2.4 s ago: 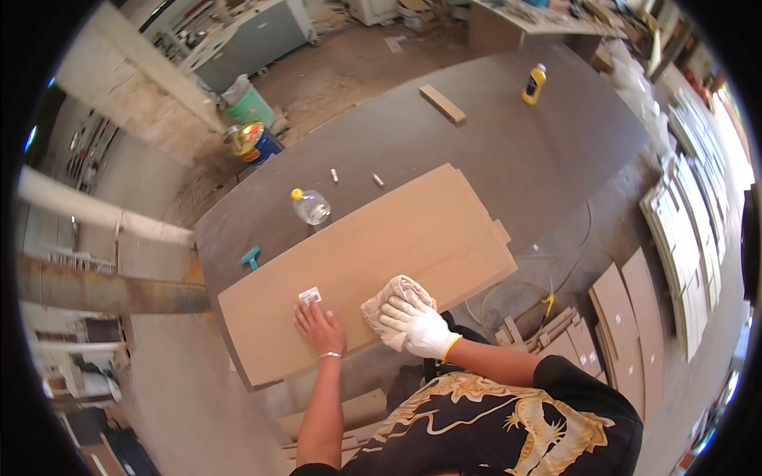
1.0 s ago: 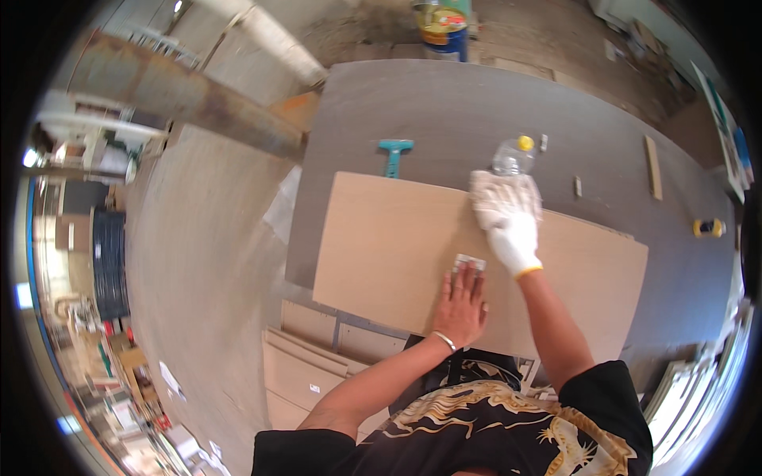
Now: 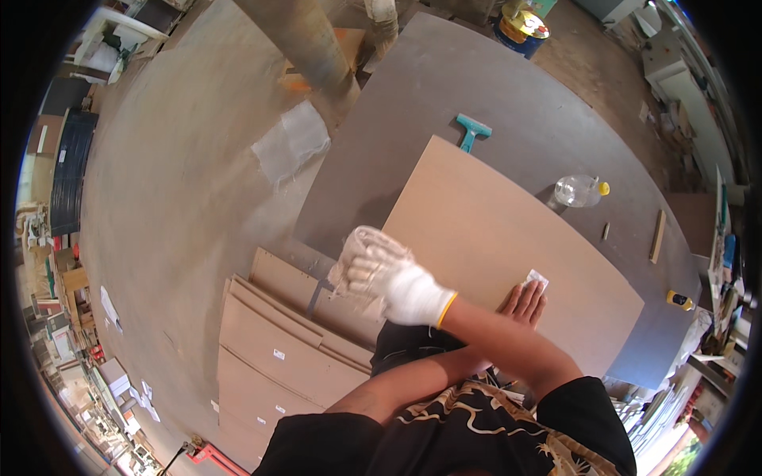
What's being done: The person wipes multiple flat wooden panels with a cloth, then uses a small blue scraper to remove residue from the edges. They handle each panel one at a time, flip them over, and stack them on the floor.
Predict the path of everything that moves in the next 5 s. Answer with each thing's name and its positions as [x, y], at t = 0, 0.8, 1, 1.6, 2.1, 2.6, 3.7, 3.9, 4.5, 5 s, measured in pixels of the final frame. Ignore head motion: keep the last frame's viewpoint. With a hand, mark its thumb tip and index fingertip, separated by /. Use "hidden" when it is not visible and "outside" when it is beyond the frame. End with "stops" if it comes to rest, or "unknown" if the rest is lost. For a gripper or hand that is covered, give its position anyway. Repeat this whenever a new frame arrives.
light brown wooden panel: [514, 248] [514, 248] [514, 248] [514, 248] [514, 248] [508, 291] [506, 294] [503, 291] [508, 267] [504, 253]
beige wiping cloth: [367, 264] [582, 362] [592, 378] [601, 372] [592, 310] [589, 319] [588, 320] [588, 313] [593, 319] [613, 324]
left hand: [535, 321]/[542, 293] [432, 351]/[447, 333] [438, 281]/[447, 253] [445, 290]/[458, 260] [421, 141]/[421, 148] [426, 148]/[422, 155] [426, 136]/[426, 152] [428, 132]/[419, 156] [363, 192]/[354, 211] [352, 194]/[333, 215]
right hand: [372, 274]/[355, 261] [562, 372]/[570, 358] [583, 370]/[592, 363] [599, 362]/[605, 354] [576, 318]/[586, 304] [574, 326]/[587, 313] [574, 328]/[585, 314] [572, 321]/[583, 308] [579, 320]/[588, 308] [606, 319]/[613, 310]

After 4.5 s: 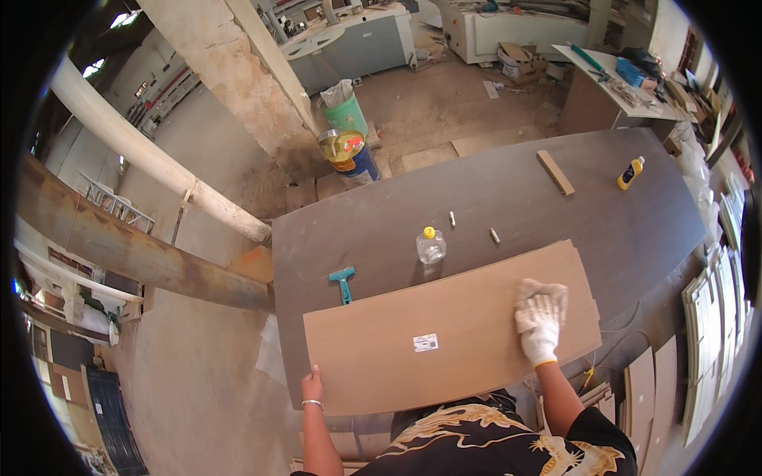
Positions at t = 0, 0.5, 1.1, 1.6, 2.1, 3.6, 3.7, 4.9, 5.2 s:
light brown wooden panel: [450, 333] [440, 327] [429, 351] [433, 345] [419, 317] [429, 351] [432, 350] [431, 336] [431, 336]
beige wiping cloth: [542, 303] [578, 279] [579, 315] [582, 340] [583, 390] [461, 275] [441, 284] [293, 377] [353, 426]
left hand: [312, 361]/[320, 374] [308, 366]/[311, 384] [320, 433]/[306, 422] [385, 412]/[392, 392] [306, 351]/[301, 344] [418, 374]/[419, 350] [419, 373]/[420, 350] [434, 374]/[421, 353] [455, 393]/[448, 371]
right hand: [527, 318]/[530, 300] [566, 284]/[568, 271] [567, 326]/[570, 309] [574, 339]/[571, 330] [593, 398]/[590, 387] [463, 285]/[456, 269] [440, 299]/[431, 281] [306, 392]/[295, 391] [381, 429]/[367, 437]

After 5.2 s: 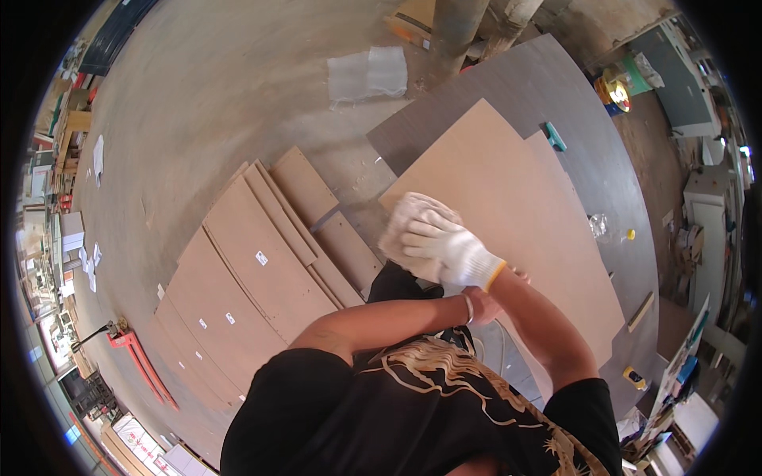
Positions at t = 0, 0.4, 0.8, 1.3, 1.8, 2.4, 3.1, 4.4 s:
beige wiping cloth: [417, 230] [529, 341] [506, 316] [526, 331] [508, 323] [470, 283] [550, 367] [574, 366]
left hand: [499, 313]/[515, 294] [435, 282]/[435, 278] [354, 160]/[362, 168] [345, 173]/[342, 164] [352, 194]/[350, 193] [354, 205]/[351, 201] [405, 216]/[428, 192] [458, 258]/[498, 250]
right hand: [435, 267]/[415, 256] [512, 358]/[514, 345] [473, 327]/[483, 308] [494, 337]/[502, 324] [492, 348]/[498, 327] [444, 313]/[445, 286] [522, 356]/[539, 350] [563, 356]/[573, 351]

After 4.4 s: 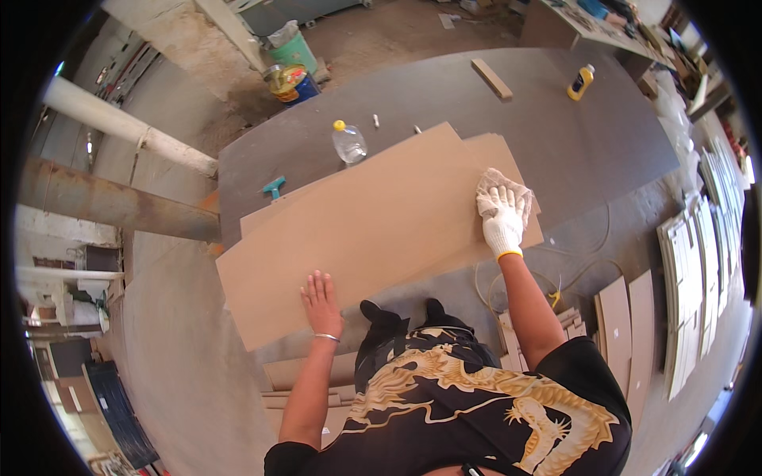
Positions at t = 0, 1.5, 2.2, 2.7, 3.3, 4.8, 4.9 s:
light brown wooden panel: [363, 236] [342, 276] [336, 265] [295, 289] [219, 336] [178, 290] [176, 283]
beige wiping cloth: [504, 194] [502, 164] [508, 159] [508, 159] [508, 159] hidden hidden
left hand: [330, 306]/[326, 275] [302, 346]/[303, 334] [300, 339]/[299, 332] [268, 353]/[272, 344] [199, 395]/[199, 393] [157, 411]/[159, 399] [153, 410]/[154, 399]
right hand: [489, 207]/[492, 190] [472, 172]/[481, 145] [438, 171]/[440, 176] [367, 184]/[368, 190] [238, 240]/[245, 241] [222, 231]/[216, 229] [226, 221]/[219, 219]

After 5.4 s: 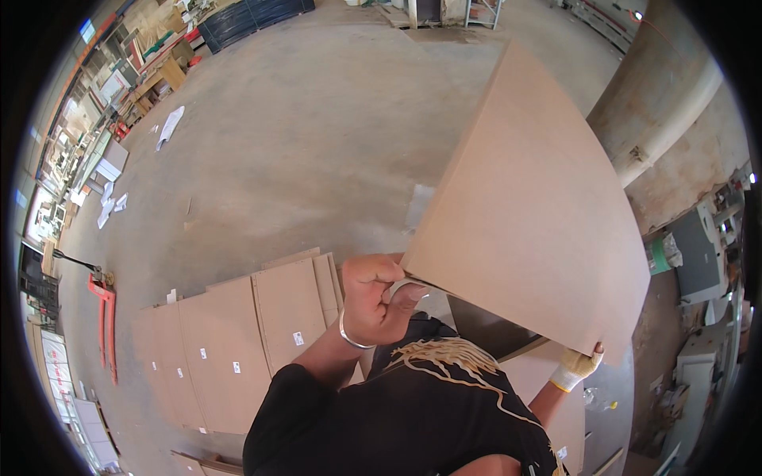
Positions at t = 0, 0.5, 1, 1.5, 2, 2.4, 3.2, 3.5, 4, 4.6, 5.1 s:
light brown wooden panel: [548, 226] [565, 216] [534, 211] [490, 237] [422, 177] [406, 129] [477, 75] [524, 61] [570, 70] [591, 76] [611, 83]
left hand: [414, 284]/[400, 277] [396, 285]/[378, 309] [392, 269]/[381, 239] [399, 200]/[402, 203] [348, 137]/[351, 148] [325, 100]/[323, 106] [385, 70]/[386, 73] [449, 42]/[453, 44] [517, 34]/[521, 39] [559, 45]/[558, 45] [585, 56]/[585, 56]
right hand: [599, 349]/[601, 330] [594, 347]/[596, 333] [582, 351]/[587, 327] [519, 306]/[518, 304] [451, 202]/[450, 199] [429, 141]/[425, 140] [480, 65]/[480, 66] [521, 54]/[524, 57] [581, 82]/[579, 83] [610, 99]/[608, 98] [634, 112]/[633, 110]

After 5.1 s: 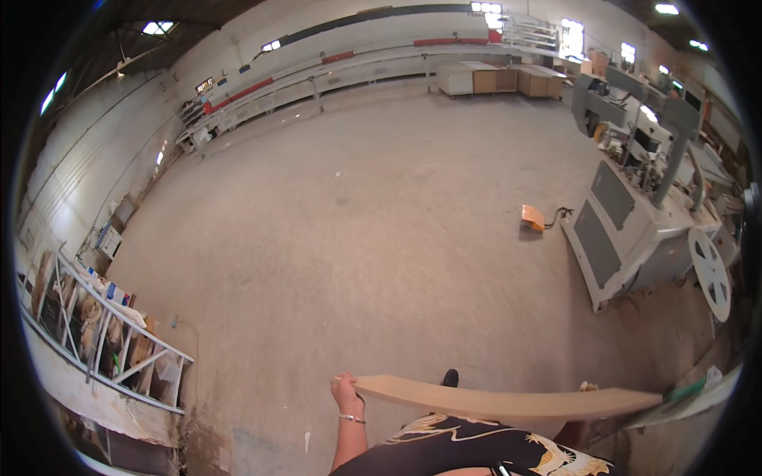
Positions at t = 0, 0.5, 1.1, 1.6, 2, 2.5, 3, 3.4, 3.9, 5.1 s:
light brown wooden panel: [506, 403] [457, 257] [462, 162] [484, 128] [506, 106] [530, 99] [545, 91] [553, 91] [564, 83] [580, 77]
left hand: [350, 378]/[345, 373] [323, 271]/[318, 275] [381, 124]/[381, 126] [404, 107]/[406, 110] [447, 71]/[447, 72] [478, 68]/[477, 68] [502, 66]/[502, 66] [522, 64]/[521, 64] [529, 62]/[528, 62] [554, 60]/[553, 60]
right hand: [599, 378]/[593, 377] [557, 232]/[552, 239] [533, 198]/[535, 202] [542, 149]/[542, 149] [554, 145]/[553, 143] [566, 127]/[566, 126] [576, 113]/[575, 112] [579, 117]/[579, 117] [593, 104]/[592, 105] [604, 94]/[603, 95]

